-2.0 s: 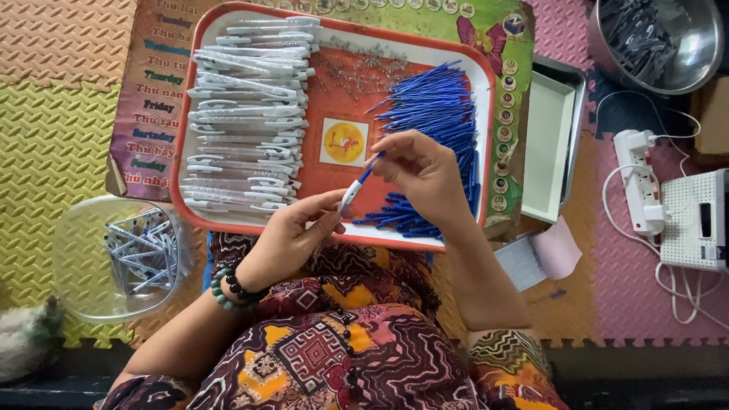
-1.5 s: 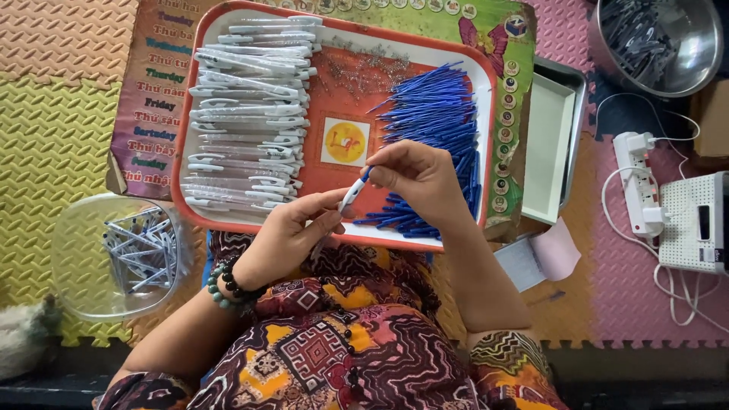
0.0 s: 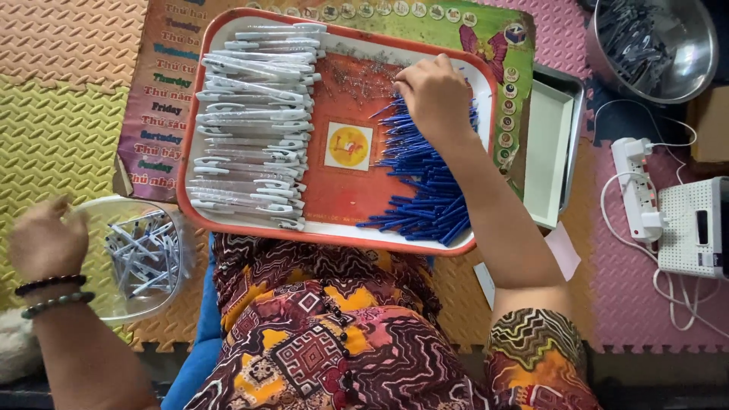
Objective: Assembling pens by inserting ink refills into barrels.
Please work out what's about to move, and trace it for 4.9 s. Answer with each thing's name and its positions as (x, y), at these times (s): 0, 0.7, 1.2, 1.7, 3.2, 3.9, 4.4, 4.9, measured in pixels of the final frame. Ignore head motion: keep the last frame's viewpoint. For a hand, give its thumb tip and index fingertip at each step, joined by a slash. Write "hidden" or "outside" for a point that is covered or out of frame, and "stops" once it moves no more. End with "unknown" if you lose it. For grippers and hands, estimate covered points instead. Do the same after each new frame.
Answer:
white pen barrel: hidden hidden (322, 188) (332, 195) (345, 196) (353, 207) (341, 201) (348, 202)
left hand: (83, 213)/(69, 199) (250, 167)/(254, 155) (317, 192)/(323, 185) (324, 198)/(332, 191) (341, 210)/(343, 190) (346, 214)/(354, 196) (339, 206)/(348, 188) (343, 214)/(349, 189)
right hand: (397, 84)/(400, 79) (392, 117)/(394, 118) (381, 176)/(384, 175) (386, 181)/(379, 178) (425, 123)/(427, 126) (399, 160)/(393, 165) (416, 189)/(423, 181) (393, 173)/(387, 165)

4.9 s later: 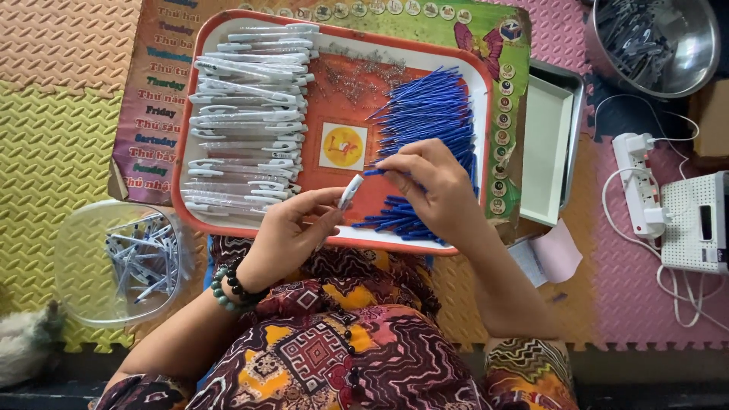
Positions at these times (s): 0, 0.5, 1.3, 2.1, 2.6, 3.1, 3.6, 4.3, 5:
white pen barrel: (343, 202) (345, 204) (344, 214) (340, 225) (239, 221) hidden hidden hidden hidden
white pen barrel: hidden hidden hidden hidden hidden hidden (239, 119) (329, 179) (344, 191)
left hand: (338, 214)/(344, 189) (339, 219)/(345, 194) (340, 222)/(349, 199) (337, 230)/(346, 209) (239, 244)/(254, 221) (119, 267)/(118, 243) (227, 137)/(239, 121) (321, 186)/(328, 175) (334, 200)/(343, 187)
right hand: (387, 171)/(381, 164) (376, 171)/(380, 149) (373, 174)/(371, 166) (361, 183)/(357, 179) (404, 102)/(405, 96) (370, 108)/(376, 103) (369, 118)/(359, 112) (379, 152)/(392, 144) (394, 162)/(389, 157)

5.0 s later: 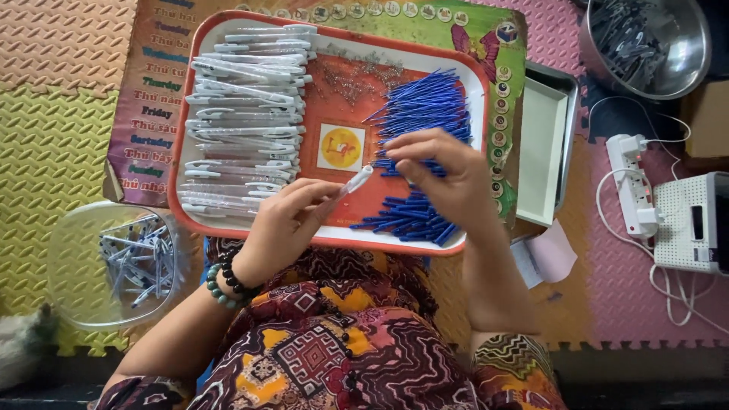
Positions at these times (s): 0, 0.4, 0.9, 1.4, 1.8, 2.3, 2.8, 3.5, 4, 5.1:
white pen barrel: (343, 191) (348, 186) (338, 185) (346, 192) (351, 203) (359, 215) (355, 207) (355, 208) (338, 203) (347, 209)
blue ink refill: hidden hidden hidden (385, 159) (379, 175) (397, 169) (414, 163) hidden hidden hidden
left hand: (333, 201)/(342, 188) (335, 208)/(349, 185) (332, 207)/(342, 178) (339, 217)/(350, 187) (341, 221)/(353, 192) (348, 230)/(363, 202) (349, 224)/(360, 194) (351, 228)/(362, 197) (335, 219)/(345, 188) (339, 227)/(353, 198)
right hand: (393, 162)/(388, 157) (424, 124)/(424, 120) (424, 121)/(426, 121) (400, 148)/(397, 149) (389, 158)/(386, 157) (384, 176)/(380, 142) (453, 133)/(453, 119) (388, 179)/(378, 149) (412, 210)/(415, 208) (379, 169)/(384, 149)

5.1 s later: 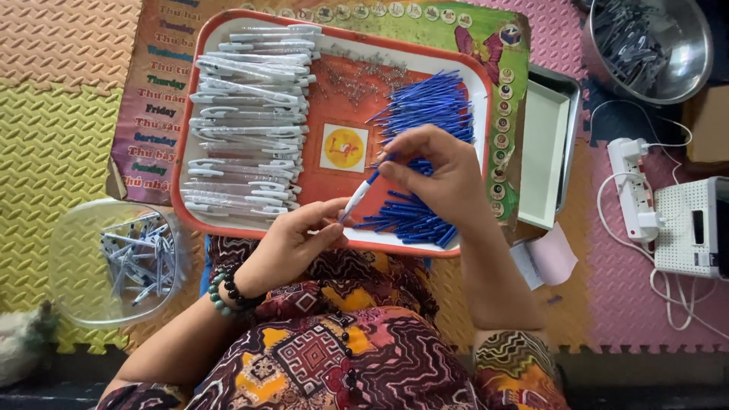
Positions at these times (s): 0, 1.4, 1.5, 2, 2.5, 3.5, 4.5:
blue pen plunger: (379, 170) (368, 180) hidden hidden hidden hidden hidden
left hand: (339, 226)/(354, 197) (340, 236)/(351, 206) (339, 234)/(350, 204) (340, 239)/(353, 209) (333, 234)/(348, 204) (64, 164)/(63, 146) (321, 191)/(329, 172)
right hand: (380, 169)/(386, 149) (371, 180)/(369, 176) (370, 179)/(369, 177) (368, 179)/(368, 180) (370, 166)/(364, 163) (356, 96)/(368, 95) (386, 144)/(394, 133)

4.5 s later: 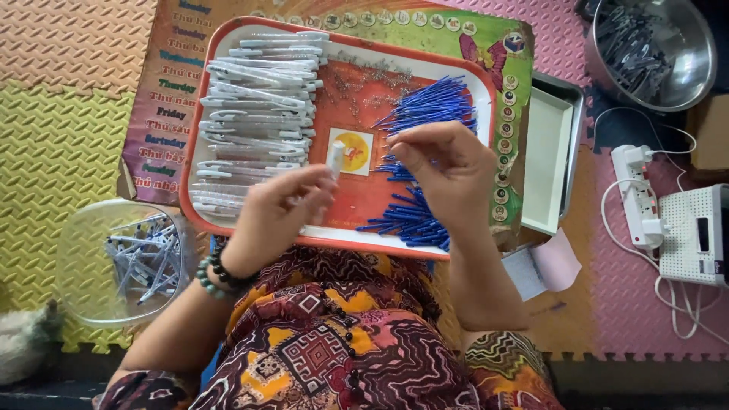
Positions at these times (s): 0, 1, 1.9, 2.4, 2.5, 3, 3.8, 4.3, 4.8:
white pen barrel: (330, 177) (338, 193) (341, 194) (345, 199) (345, 199) (350, 206) (345, 205) (349, 211) (351, 216)
left hand: (326, 193)/(334, 173) (328, 208)/(340, 178) (329, 208)/(344, 182) (332, 213)/(347, 190) (332, 213)/(347, 190) (341, 219)/(357, 193) (340, 220)/(351, 189) (349, 231)/(360, 198) (347, 233)/(356, 203)
right hand: (391, 147)/(399, 135) (436, 124)/(437, 123) (423, 139)/(416, 139) (430, 135)/(419, 137) (426, 135)/(413, 139) (399, 175)/(385, 161) (387, 177)/(382, 168) (375, 175)/(380, 150) (378, 161)/(373, 155)

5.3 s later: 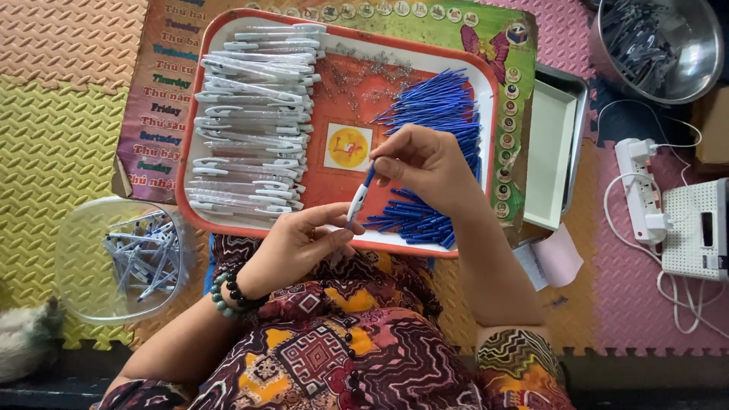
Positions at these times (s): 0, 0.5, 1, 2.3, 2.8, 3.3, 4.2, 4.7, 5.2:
white pen barrel: (351, 215) (352, 215) (352, 217) (339, 209) (81, 219) hidden hidden hidden hidden
white pen barrel: hidden hidden hidden hidden hidden hidden (278, 165) (291, 166) (302, 177)
small metal spring: hidden hidden hidden hidden hidden hidden (372, 169) (356, 173) hidden
left hand: (349, 233)/(361, 205) (350, 235)/(361, 203) (350, 235)/(362, 204) (330, 226)/(341, 203) (85, 227)/(83, 222) (60, 167)/(60, 152) (280, 169)/(271, 156) (285, 168)/(280, 159) (280, 175)/(292, 171)
right hand: (377, 163)/(373, 154) (384, 159)/(376, 151) (384, 164)/(377, 154) (368, 174)/(366, 180) (366, 110)/(369, 108) (365, 115)/(369, 116) (379, 163)/(382, 158) (365, 181)/(366, 177) (364, 177)/(364, 166)

